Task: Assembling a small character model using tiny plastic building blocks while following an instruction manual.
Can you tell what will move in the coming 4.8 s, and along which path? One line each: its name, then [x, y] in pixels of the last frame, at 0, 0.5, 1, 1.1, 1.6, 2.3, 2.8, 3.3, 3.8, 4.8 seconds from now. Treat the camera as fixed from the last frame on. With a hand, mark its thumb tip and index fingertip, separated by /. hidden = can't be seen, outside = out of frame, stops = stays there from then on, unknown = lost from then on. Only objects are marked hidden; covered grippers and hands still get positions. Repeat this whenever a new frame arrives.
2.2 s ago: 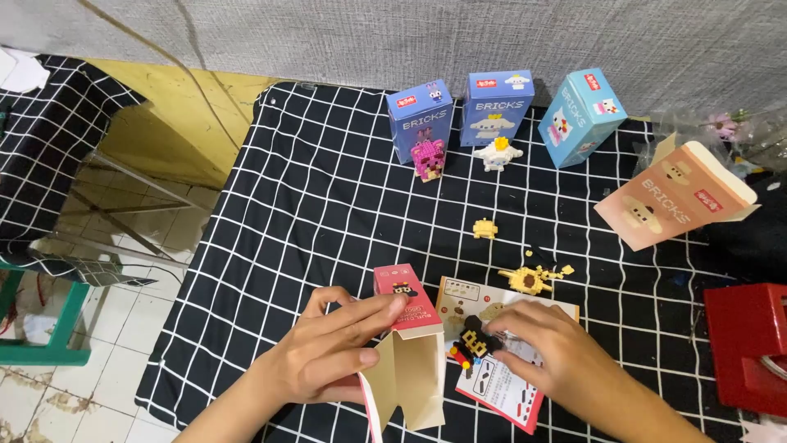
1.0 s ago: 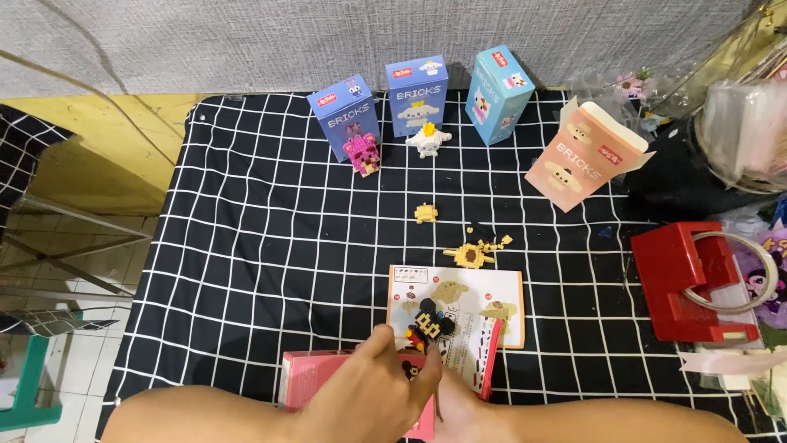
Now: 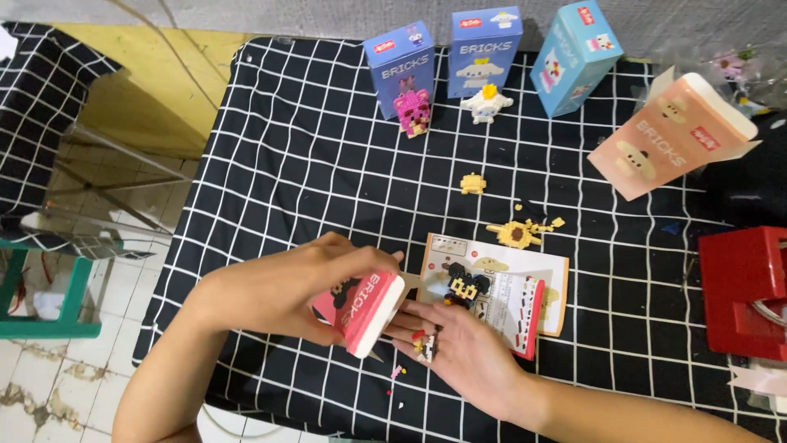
pink-red open bricks box: [363, 305] [356, 304] [349, 300] [346, 299] [342, 303] [345, 236] [336, 236] stops
tiny yellow brick piece: hidden hidden hidden hidden hidden hidden hidden [430, 355] [436, 346] [435, 333]
bunch of tiny mixed-color bricks: [424, 345] [422, 339] [412, 345] [409, 357] stops
left hand: [347, 343]/[400, 281] [331, 340]/[382, 274] [320, 330]/[367, 272] [316, 327]/[364, 270] [316, 338]/[361, 268] [330, 288]/[335, 191] [331, 308]/[307, 156] [364, 369]/[387, 354] [410, 375]/[437, 356] [433, 343]/[431, 333]
right hand: [436, 304]/[400, 304] [428, 325]/[395, 298] [423, 337]/[389, 307] [422, 343]/[385, 318] [419, 352]/[388, 340] [409, 344]/[416, 352] [426, 358]/[419, 358] [436, 359]/[436, 344] [441, 354]/[446, 341] [444, 341]/[440, 333]

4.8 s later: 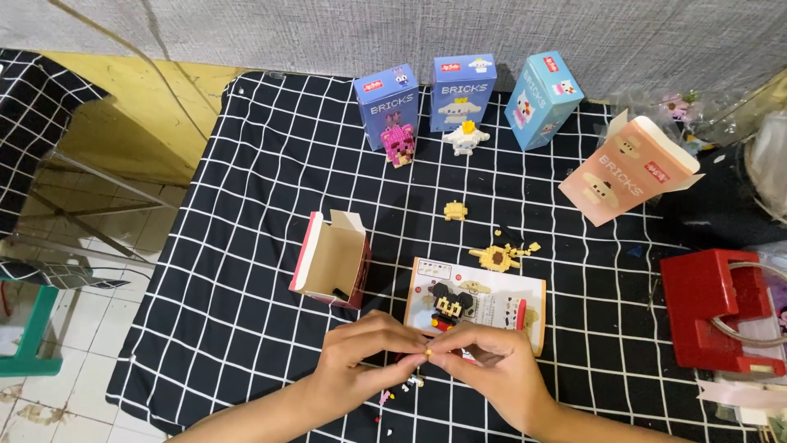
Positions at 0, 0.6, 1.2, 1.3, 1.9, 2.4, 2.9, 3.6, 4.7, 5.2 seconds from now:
tiny yellow brick piece: [428, 352] [425, 350] [424, 354] [424, 354] [423, 362] [421, 365] [424, 363] [425, 366] [448, 335] [429, 318]
left hand: [427, 361]/[425, 351] [423, 357]/[417, 349] [423, 358]/[413, 351] [423, 358]/[413, 353] [419, 369]/[411, 362] [418, 370]/[411, 360] [425, 371]/[419, 365] [425, 371]/[425, 367] [444, 338]/[446, 331] [423, 319]/[431, 309]
right hand: [435, 360]/[432, 353] [433, 360]/[429, 345] [433, 358]/[430, 338] [433, 360]/[430, 338] [433, 371]/[433, 344] [426, 375]/[426, 344] [434, 372]/[426, 364] [429, 380]/[422, 373] [477, 340]/[469, 332] [534, 240]/[511, 229]

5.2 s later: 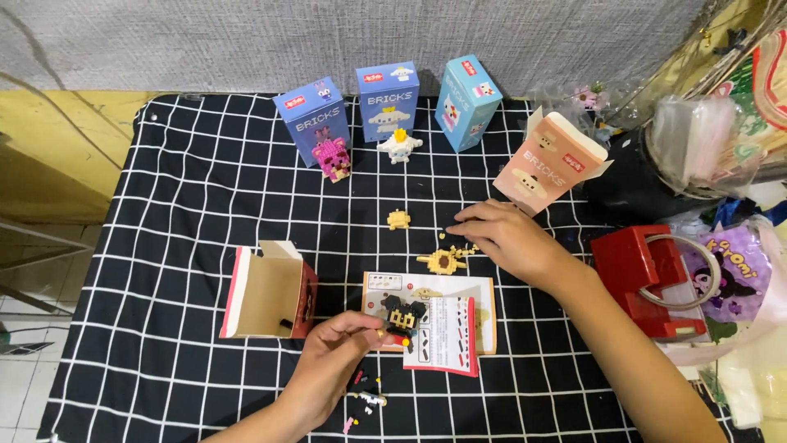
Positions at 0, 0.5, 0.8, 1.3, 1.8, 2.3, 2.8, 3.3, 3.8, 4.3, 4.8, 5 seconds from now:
tiny yellow brick piece: [380, 333] [386, 338] [385, 338] [385, 342] [382, 350] [383, 359] [371, 351] stops
small black brick separator tool: hidden hidden hidden [430, 294] [389, 349] [389, 356] [382, 350] [381, 353] [383, 350] [384, 348] [381, 343] [377, 346]
left hand: [373, 335]/[380, 323] [380, 341]/[386, 329] [376, 339]/[387, 326] [380, 344]/[385, 328] [377, 353]/[371, 331] [379, 363]/[371, 343] [369, 355]/[367, 346] [370, 358]/[372, 340] [368, 356]/[373, 343] [372, 355]/[375, 339] [372, 356]/[377, 342] [372, 362]/[371, 348]
right hand: [472, 239]/[450, 230] [473, 244]/[455, 237] [469, 243]/[462, 241] [446, 312]/[429, 291] [400, 360]/[391, 349] [397, 366]/[389, 353] [389, 358]/[387, 347] [388, 361]/[383, 351] [394, 350]/[389, 345] [391, 348]/[386, 346] [392, 342]/[377, 335] [389, 348]/[375, 339]

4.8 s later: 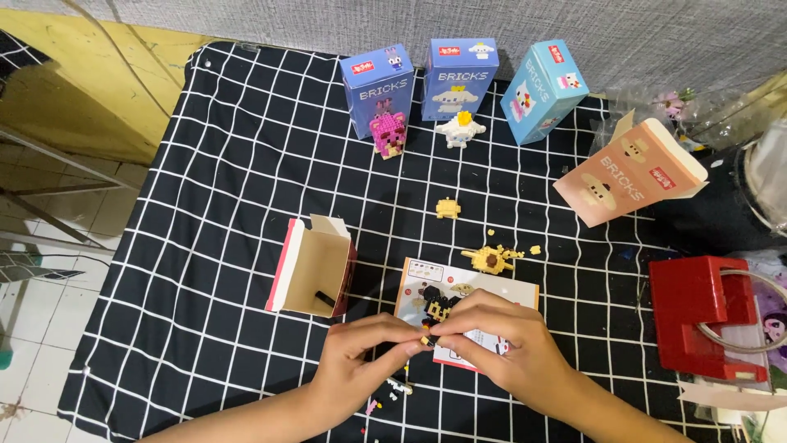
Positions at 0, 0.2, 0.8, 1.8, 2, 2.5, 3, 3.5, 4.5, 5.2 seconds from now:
tiny yellow brick piece: [424, 341] [421, 345] [425, 359] [418, 348] [418, 350] [421, 350] [423, 353] [425, 364] [429, 366] [431, 371]
small black brick separator tool: [432, 340] [429, 343] hidden [426, 351] [426, 353] [428, 350] [429, 352] [432, 360] [435, 366] [438, 371]
left hand: [420, 352]/[427, 338] [421, 359]/[421, 344] [421, 368]/[429, 354] [420, 357]/[414, 348] [417, 356]/[416, 345] [426, 357]/[420, 344] [421, 356]/[415, 348] [415, 352]/[420, 353] [421, 363]/[423, 361] [426, 376]/[425, 371]
right hand: [444, 341]/[430, 332] [440, 347]/[428, 335] [442, 363]/[433, 353] [433, 361]/[422, 343] [431, 360]/[420, 344] [435, 355]/[425, 341] [434, 360]/[426, 346] [439, 366]/[430, 355] [440, 367]/[431, 356] [444, 373]/[434, 363]

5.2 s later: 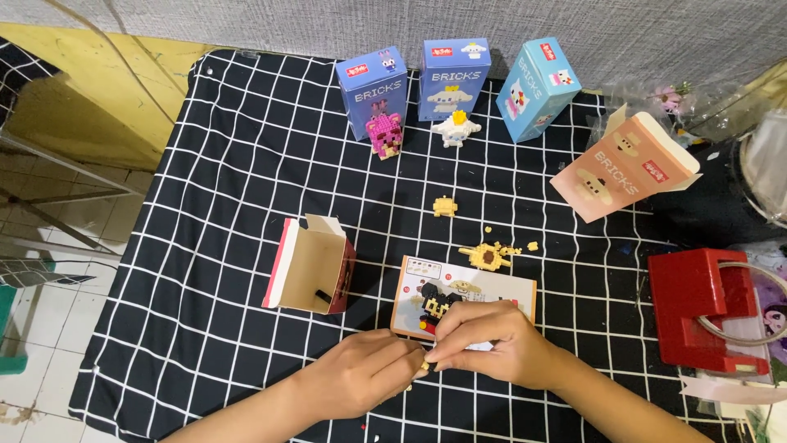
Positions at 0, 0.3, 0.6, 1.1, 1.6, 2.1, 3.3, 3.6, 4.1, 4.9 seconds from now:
tiny yellow brick piece: [425, 365] [425, 368] [422, 359] [426, 343] [429, 318] hidden hidden hidden hidden hidden
small black brick separator tool: [433, 365] [433, 368] [432, 361] [440, 371] [448, 381] [455, 389] stops
left hand: [421, 370]/[420, 365] [420, 373]/[420, 371] [420, 367]/[421, 366] [421, 350]/[430, 357] [424, 328]/[437, 330] [491, 323]/[485, 320] [478, 265]/[482, 246] stops
right hand: [438, 367]/[427, 356] [439, 369]/[428, 358] [438, 360]/[425, 352] [443, 362]/[441, 356] [452, 401]/[443, 389] [505, 337]/[498, 309] [510, 260]/[501, 261] [506, 260]/[499, 263] stops

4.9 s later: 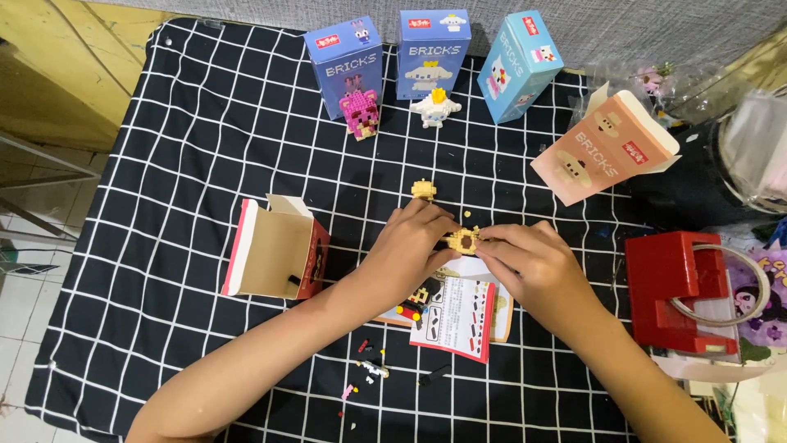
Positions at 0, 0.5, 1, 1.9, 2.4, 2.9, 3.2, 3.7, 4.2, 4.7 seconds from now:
right hand: [483, 250]/[476, 250] [483, 251]/[473, 232] [482, 255]/[472, 236] [482, 258]/[473, 237] [491, 253]/[483, 236] [479, 271]/[477, 278] [484, 276]/[485, 283] [492, 265]/[489, 268] [480, 250]/[475, 246] [485, 246]/[483, 253]

